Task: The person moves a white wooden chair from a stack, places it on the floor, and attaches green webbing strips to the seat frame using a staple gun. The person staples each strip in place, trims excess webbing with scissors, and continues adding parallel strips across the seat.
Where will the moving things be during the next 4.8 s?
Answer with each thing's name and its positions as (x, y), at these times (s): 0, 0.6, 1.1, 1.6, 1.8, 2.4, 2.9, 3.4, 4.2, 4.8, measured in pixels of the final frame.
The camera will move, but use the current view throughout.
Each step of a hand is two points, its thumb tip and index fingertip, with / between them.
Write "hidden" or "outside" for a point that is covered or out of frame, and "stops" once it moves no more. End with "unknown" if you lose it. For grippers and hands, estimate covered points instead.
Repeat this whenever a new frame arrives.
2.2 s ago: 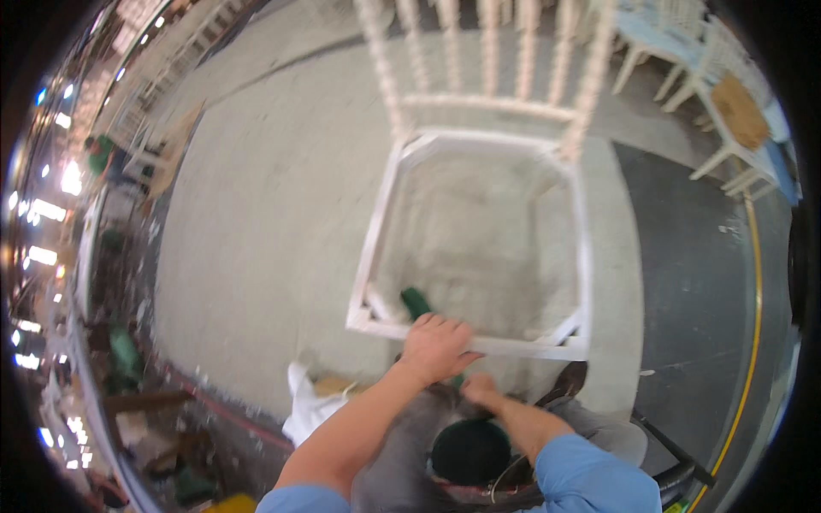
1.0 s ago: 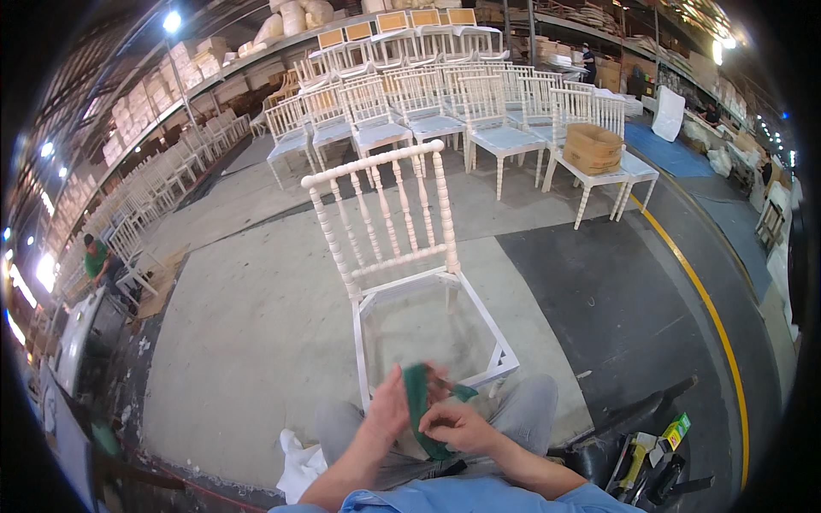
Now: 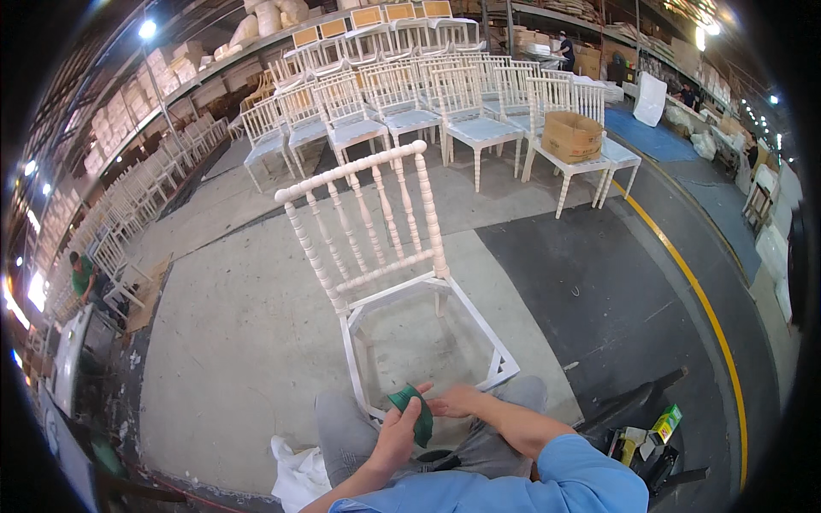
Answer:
white wooden spindle-back chair frame: (395, 280) (395, 280) (395, 280) (395, 280) (395, 280) (391, 291) (382, 291) (385, 286) (401, 292) (401, 292)
green webbing strip: (417, 410) (440, 399) (409, 397) (401, 400) (396, 399) (408, 392) (396, 386) (396, 370) (396, 366) (398, 375)
left hand: (414, 399)/(426, 388) (452, 446)/(464, 442) (382, 390)/(395, 384) (386, 384)/(389, 386) (381, 382)/(384, 384) (418, 429)/(422, 417) (381, 360)/(376, 352) (362, 330)/(354, 323) (372, 322)/(364, 310) (370, 321)/(363, 307)
right hand: (432, 413)/(441, 407) (425, 354)/(413, 365) (399, 386)/(395, 405) (401, 381)/(399, 372) (399, 383)/(395, 375) (412, 364)/(409, 361) (391, 353)/(388, 349) (372, 314)/(374, 313) (373, 306)/(375, 303) (617, 435)/(620, 438)

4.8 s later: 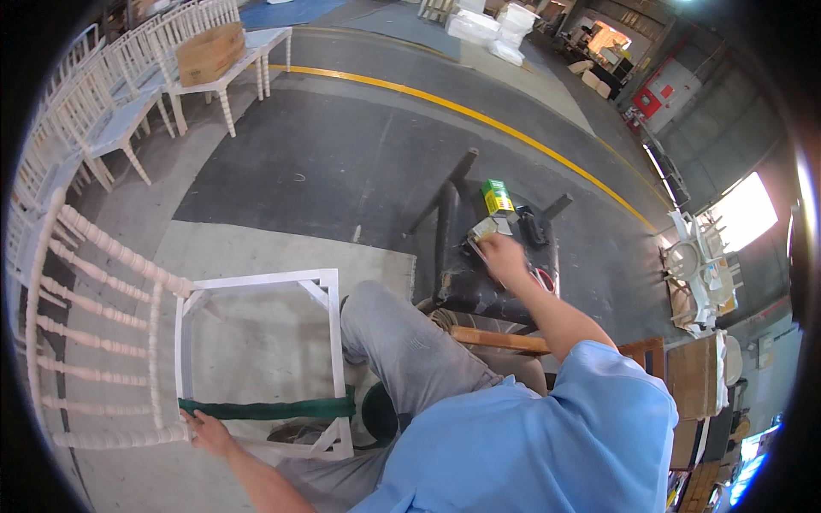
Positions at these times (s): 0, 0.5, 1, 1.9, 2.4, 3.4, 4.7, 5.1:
yellow pneumatic staple gun: (488, 237) (494, 239) (237, 323) (193, 395) (192, 397) (192, 393) (502, 250) (493, 255)
left hand: (194, 407)/(176, 404) (202, 411)/(184, 410) (201, 408)/(183, 407) (206, 407)/(188, 405) (200, 412)/(189, 408) (203, 413)/(194, 411) (275, 401)/(282, 392) (347, 411)/(360, 400)
right hand: (479, 245)/(482, 245) (494, 244)/(492, 223) (236, 319)/(239, 312) (190, 402)/(197, 396) (189, 406)/(194, 399) (190, 405)/(195, 398) (488, 235)/(487, 244) (484, 193)/(485, 185)

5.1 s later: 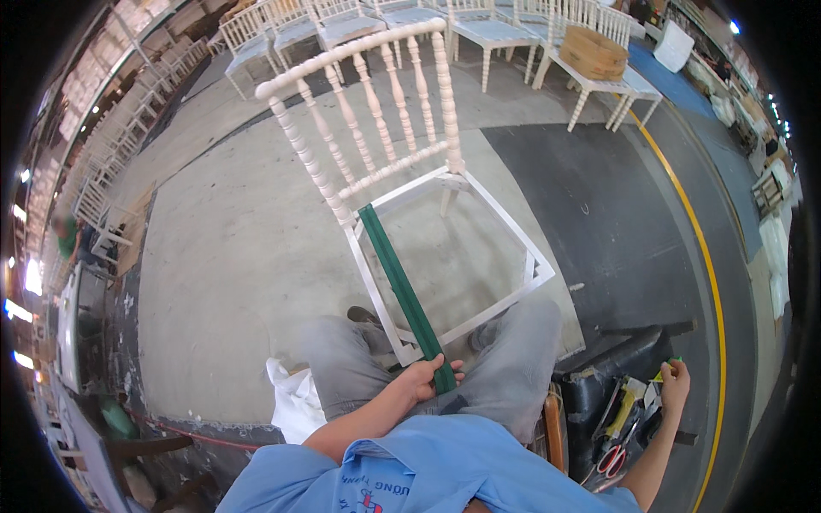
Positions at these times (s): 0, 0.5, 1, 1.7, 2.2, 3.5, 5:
green webbing strip: (404, 295) (395, 282) (404, 280) (400, 263) (394, 261) (381, 288) (398, 264)
left hand: (441, 352)/(454, 359) (416, 321)/(431, 322) (438, 339)/(450, 341) (431, 329)/(430, 298) unknown
right hand: (665, 364)/(671, 360) (509, 306)/(509, 294) (419, 335)/(423, 344) (434, 327)/(439, 331) (429, 312)/(414, 318) (416, 291)/(409, 299) (618, 416)/(628, 401)

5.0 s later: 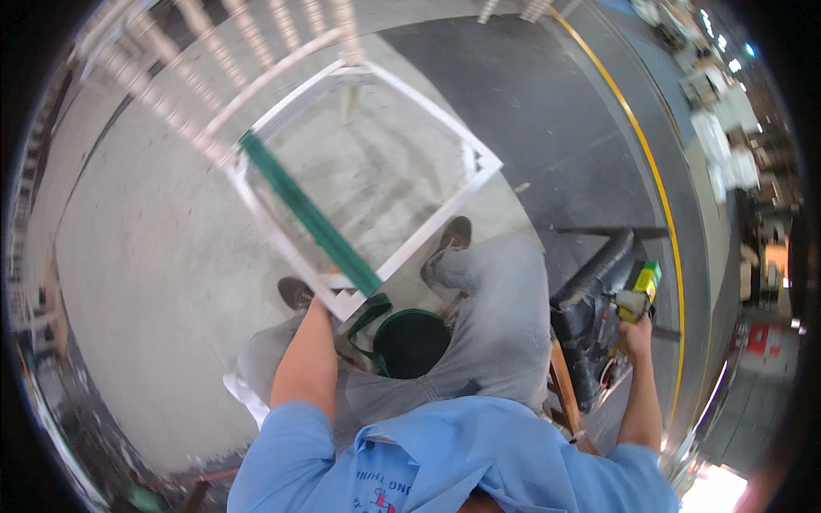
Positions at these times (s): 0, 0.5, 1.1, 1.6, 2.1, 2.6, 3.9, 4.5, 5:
green webbing strip: (310, 215) (327, 200) (334, 196) (331, 192) (320, 198) (304, 217) (308, 209) (309, 206) (310, 215)
yellow pneumatic staple gun: (625, 318) (449, 290) (420, 291) (407, 297) (484, 281) (483, 286) (411, 286) (417, 292) (640, 284)
left hand: (344, 249)/(355, 254) (354, 246)/(359, 247) (358, 243)/(358, 243) (356, 243)/(351, 242) (345, 279)/(318, 269) (394, 290)/(373, 279) (340, 255)/(352, 252) (340, 250)/(352, 250) (369, 298)/(365, 281)
right hand: (619, 322)/(624, 304) (417, 305)/(424, 291) (385, 300)/(397, 291) (375, 311)/(388, 301) (460, 286)/(466, 284) (459, 288)/(460, 283) (381, 295)/(396, 291) (385, 297)/(394, 294) (641, 265)/(636, 266)

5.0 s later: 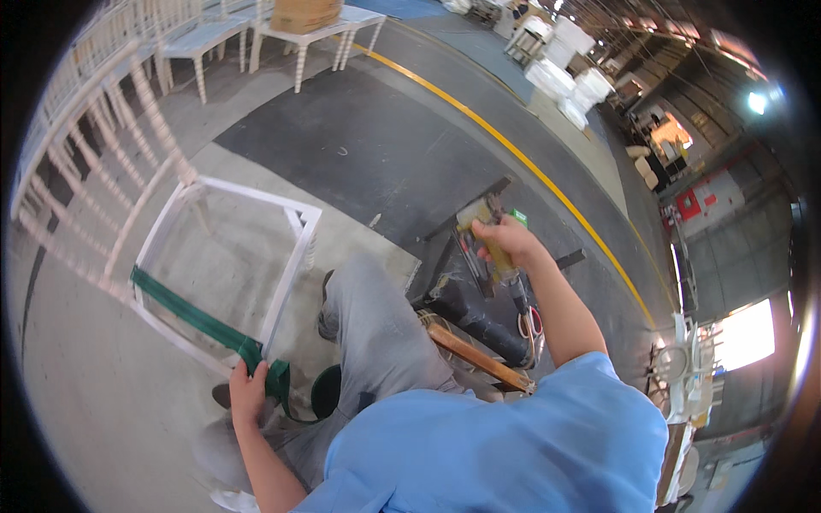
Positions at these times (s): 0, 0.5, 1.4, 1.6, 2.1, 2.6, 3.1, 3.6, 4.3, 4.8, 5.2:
white wooden spindle-back chair frame: (160, 224) (160, 224) (160, 224) (160, 224) (160, 224) (160, 224) (156, 237) (173, 260) stops
green webbing strip: (195, 315) (175, 328) (198, 312) (198, 311) (196, 317) (199, 369) stops
green webbing strip: hidden hidden hidden hidden hidden (291, 336) (302, 340) (289, 370) (205, 317) (292, 314) (289, 319)
yellow pneumatic staple gun: (485, 237) (483, 283) stops
red-and-white-handled scissors: (534, 323) (534, 323) (497, 271) (347, 297) (267, 340) (382, 243) (522, 324) (523, 317) (524, 305) stops
left hand: (262, 363)/(256, 352) (260, 371)/(251, 361) (218, 365)/(234, 364) (225, 359)/(238, 358) (228, 359)/(240, 358) (296, 340)/(299, 326) (293, 329)/(285, 319) (301, 395)/(288, 385) (132, 273)/(138, 261) (286, 317)/(290, 314) (256, 306)/(261, 306)
right hand: (471, 221)/(474, 226) (489, 274)/(489, 277) (491, 282)/(494, 256) (357, 310)/(342, 279) (285, 336)/(268, 330) (372, 263)/(380, 239) (521, 327)/(528, 316) (447, 259)/(448, 244) (315, 367)/(305, 363) (285, 297)/(288, 301) (278, 291)/(271, 284)

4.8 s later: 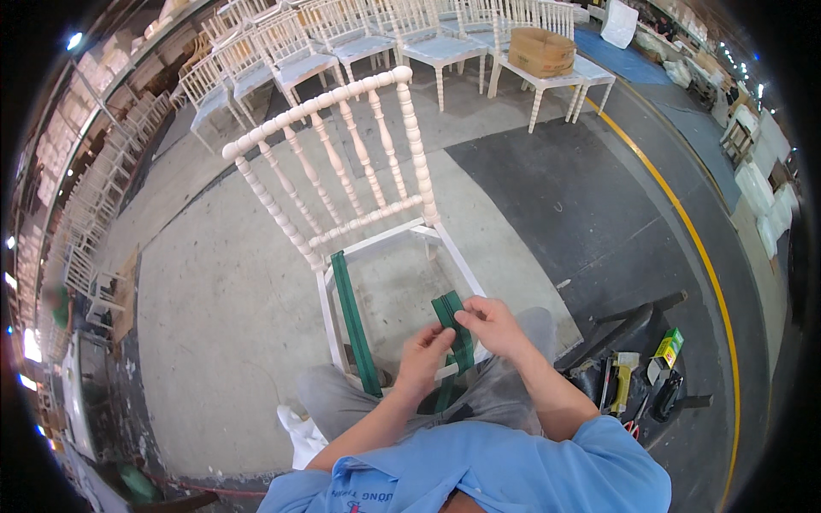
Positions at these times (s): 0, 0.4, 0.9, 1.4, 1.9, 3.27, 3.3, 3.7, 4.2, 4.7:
green webbing strip: (457, 331) (453, 334) (454, 336) (440, 299) (436, 299) (433, 312) (434, 314) (436, 301) stops
yellow pneumatic staple gun: (621, 380) (621, 380) (621, 380) (621, 380) (621, 380) (621, 380) (621, 380) (621, 378) (489, 238) (421, 230)
left hand: (451, 331)/(454, 330) (434, 311)/(437, 314) (437, 317)/(433, 308) (403, 242)/(401, 244) (405, 227)/(401, 229) (405, 248)/(404, 230) (406, 251)/(407, 231) (406, 247)/(403, 225) stops
right hand: (459, 316)/(459, 320) (456, 310)/(453, 302) (453, 306)/(452, 301) (442, 313)/(445, 295) (420, 246)/(414, 229) (640, 357)/(642, 360) (645, 377)/(650, 378) (618, 385)/(626, 369) (484, 229)/(486, 230) (409, 223)/(417, 228)

